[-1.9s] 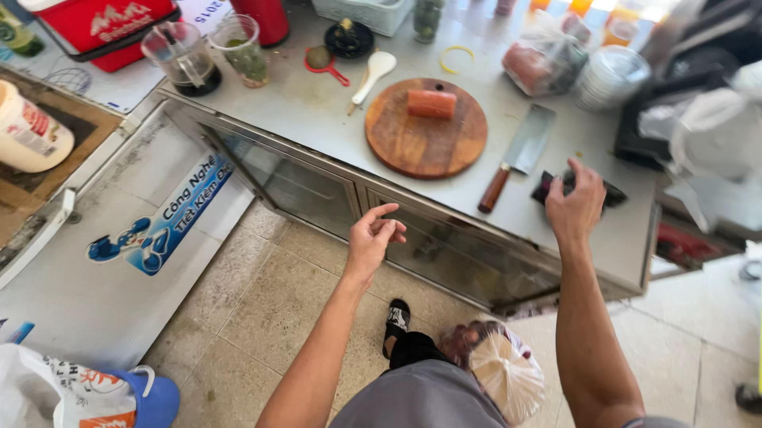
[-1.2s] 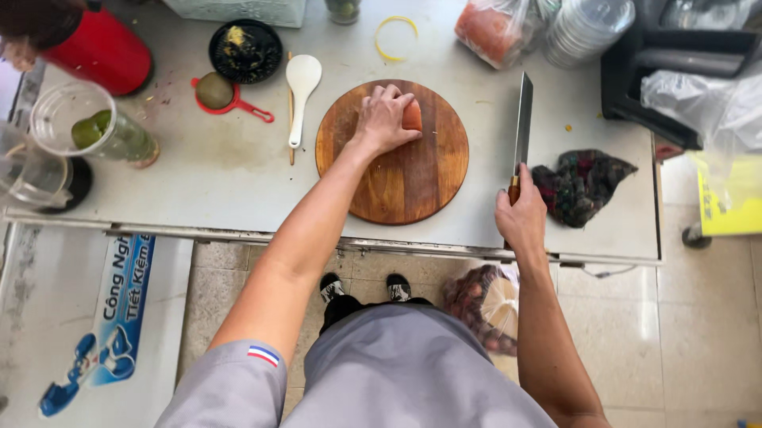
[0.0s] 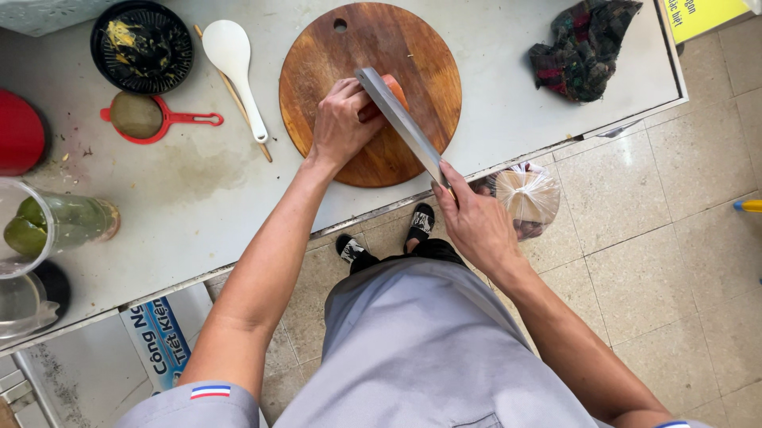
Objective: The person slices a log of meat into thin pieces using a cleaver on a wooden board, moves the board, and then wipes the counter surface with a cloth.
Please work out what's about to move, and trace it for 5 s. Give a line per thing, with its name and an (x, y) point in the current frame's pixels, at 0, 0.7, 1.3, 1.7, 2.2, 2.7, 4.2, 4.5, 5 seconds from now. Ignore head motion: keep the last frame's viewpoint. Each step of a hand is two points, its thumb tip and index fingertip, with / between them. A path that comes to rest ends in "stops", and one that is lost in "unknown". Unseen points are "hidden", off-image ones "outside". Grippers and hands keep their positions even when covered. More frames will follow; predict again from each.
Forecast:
steel cleaver with wooden handle: (402, 122) (381, 89) (407, 100) (390, 116) (385, 106) (403, 120) (407, 116) (393, 119) (365, 81)
orange-red log of meat: (380, 99) (376, 102) (376, 98) (367, 108) (365, 106) (370, 107) (373, 107) (367, 109) (363, 108)
right hand: (437, 188)/(444, 159) (423, 151)/(427, 134) (439, 156)/(438, 139) (430, 182)/(435, 159) (419, 165)/(423, 140) (436, 172)/(436, 153) (441, 173)/(440, 159) (427, 173)/(430, 152) (405, 143)/(407, 124)

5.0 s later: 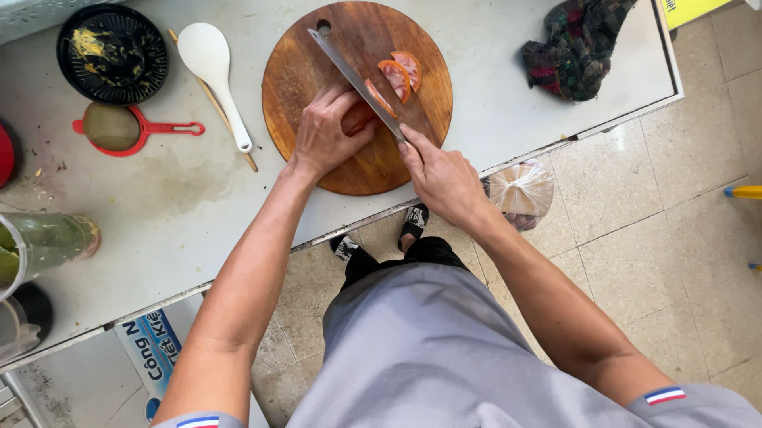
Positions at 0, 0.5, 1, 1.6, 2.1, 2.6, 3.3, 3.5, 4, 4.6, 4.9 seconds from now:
steel cleaver with wooden handle: (360, 87) (382, 102) (389, 121) (380, 110) (396, 120) (388, 125) (357, 87) (389, 123) (384, 121) (386, 125) (378, 109)
right hand: (405, 147)/(406, 126) (426, 162)/(428, 144) (435, 183)/(436, 162) (422, 168)/(421, 147) (435, 172)/(432, 157) (437, 192)/(437, 168) (401, 145)/(403, 126) (433, 174)/(429, 157) (435, 187)/(433, 165) (423, 171)/(420, 151) (418, 161)/(417, 142)

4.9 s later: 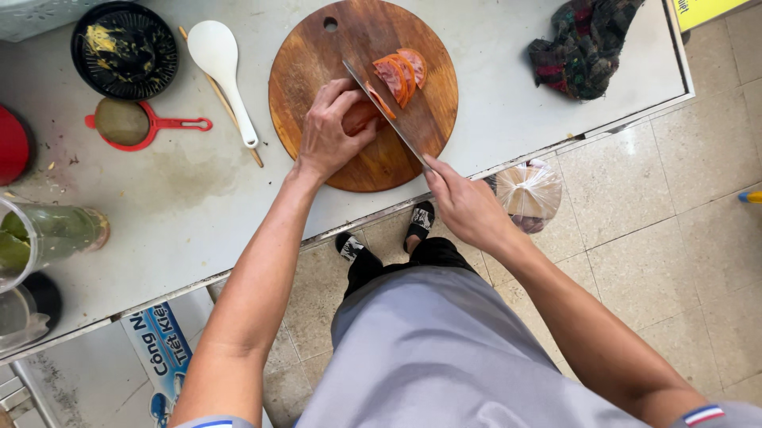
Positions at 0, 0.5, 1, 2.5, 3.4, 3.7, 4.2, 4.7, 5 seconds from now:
steel cleaver with wooden handle: (388, 115) (384, 124) (372, 102) (392, 126) (380, 112) (369, 94) (362, 83) (377, 115) (388, 128)
right hand: (426, 169)/(425, 149) (432, 188)/(430, 169) (414, 163)/(412, 146) (421, 173)/(418, 152) (425, 182)/(424, 166) (412, 158)/(410, 145) (407, 154)/(407, 138) (420, 176)/(418, 157) (427, 187)/(424, 168)

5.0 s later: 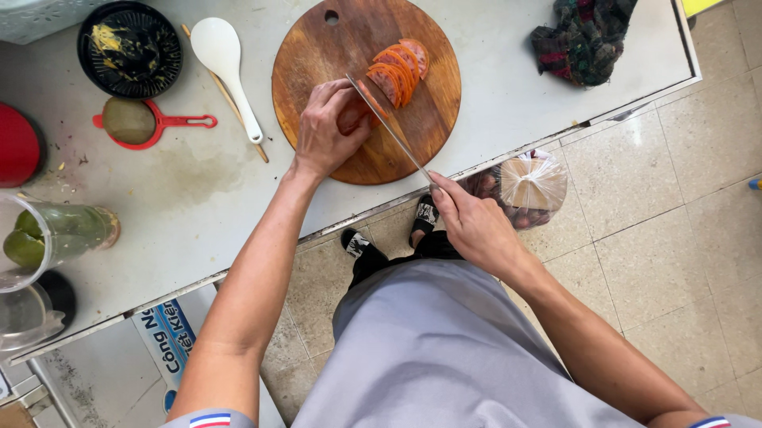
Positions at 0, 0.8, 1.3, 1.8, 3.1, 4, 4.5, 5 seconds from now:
steel cleaver with wooden handle: (389, 127) (383, 113) (378, 115) (354, 81) (401, 103) (362, 96) (373, 98) (378, 68)
orange-red log of meat: (354, 115) (353, 113) (351, 114) (350, 111) (352, 107) (342, 106) (332, 86) (345, 81)
left hand: (362, 119)/(357, 90) (360, 118)/(354, 89) (362, 117)/(354, 89) (360, 119)/(353, 90) (360, 115)/(353, 87) (352, 115)/(349, 87) (340, 99)/(330, 67) (355, 91)/(344, 60)
right hand: (432, 185)/(428, 166) (419, 161)/(415, 144) (424, 179)/(423, 163) (402, 145)/(400, 131) (441, 167)/(437, 155) (402, 156)/(399, 141) (418, 156)/(413, 146) (428, 143)/(424, 123)

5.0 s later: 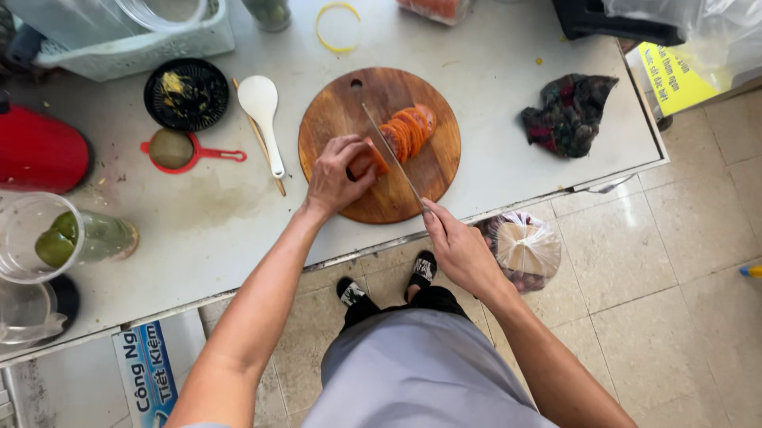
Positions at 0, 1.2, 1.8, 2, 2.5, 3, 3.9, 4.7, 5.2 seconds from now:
steel cleaver with wooden handle: (394, 156) (385, 163) (391, 166) (385, 168) (377, 156) (396, 180) (363, 143) (390, 170) (388, 170)
right hand: (430, 218)/(428, 203) (419, 212)/(415, 202) (432, 221)/(429, 208) (425, 228)/(422, 213) (412, 210)/(410, 202) (427, 224)/(424, 214) (398, 192)/(395, 185) (425, 222)/(421, 213) (426, 225)/(422, 214)

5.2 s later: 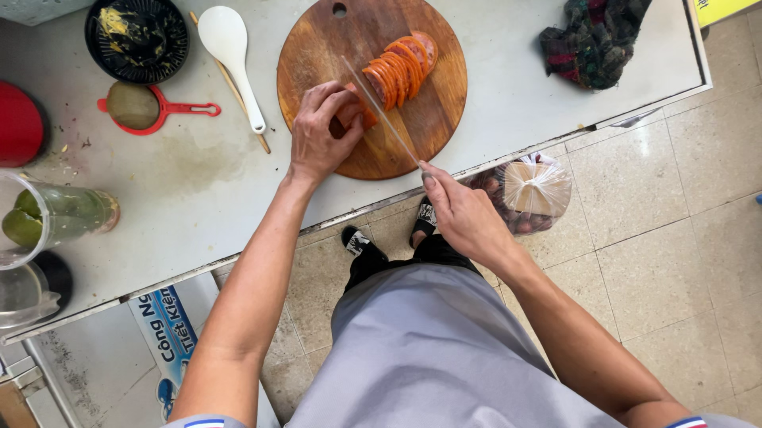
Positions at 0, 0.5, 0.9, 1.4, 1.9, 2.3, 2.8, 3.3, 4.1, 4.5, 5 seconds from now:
steel cleaver with wooden handle: (385, 114) (378, 132) (361, 103) (378, 118) (370, 120) (348, 86) (376, 118) (370, 115) (347, 82) (379, 115) (369, 119)
right hand: (431, 180)/(426, 163) (424, 193)/(418, 172) (405, 165)/(399, 148) (420, 172)/(416, 156) (421, 188)/(415, 171) (396, 150)/(391, 141) (415, 169)/(409, 156) (418, 183)/(414, 166) (394, 147)/(391, 136) (424, 179)/(420, 162) (411, 178)/(406, 162)

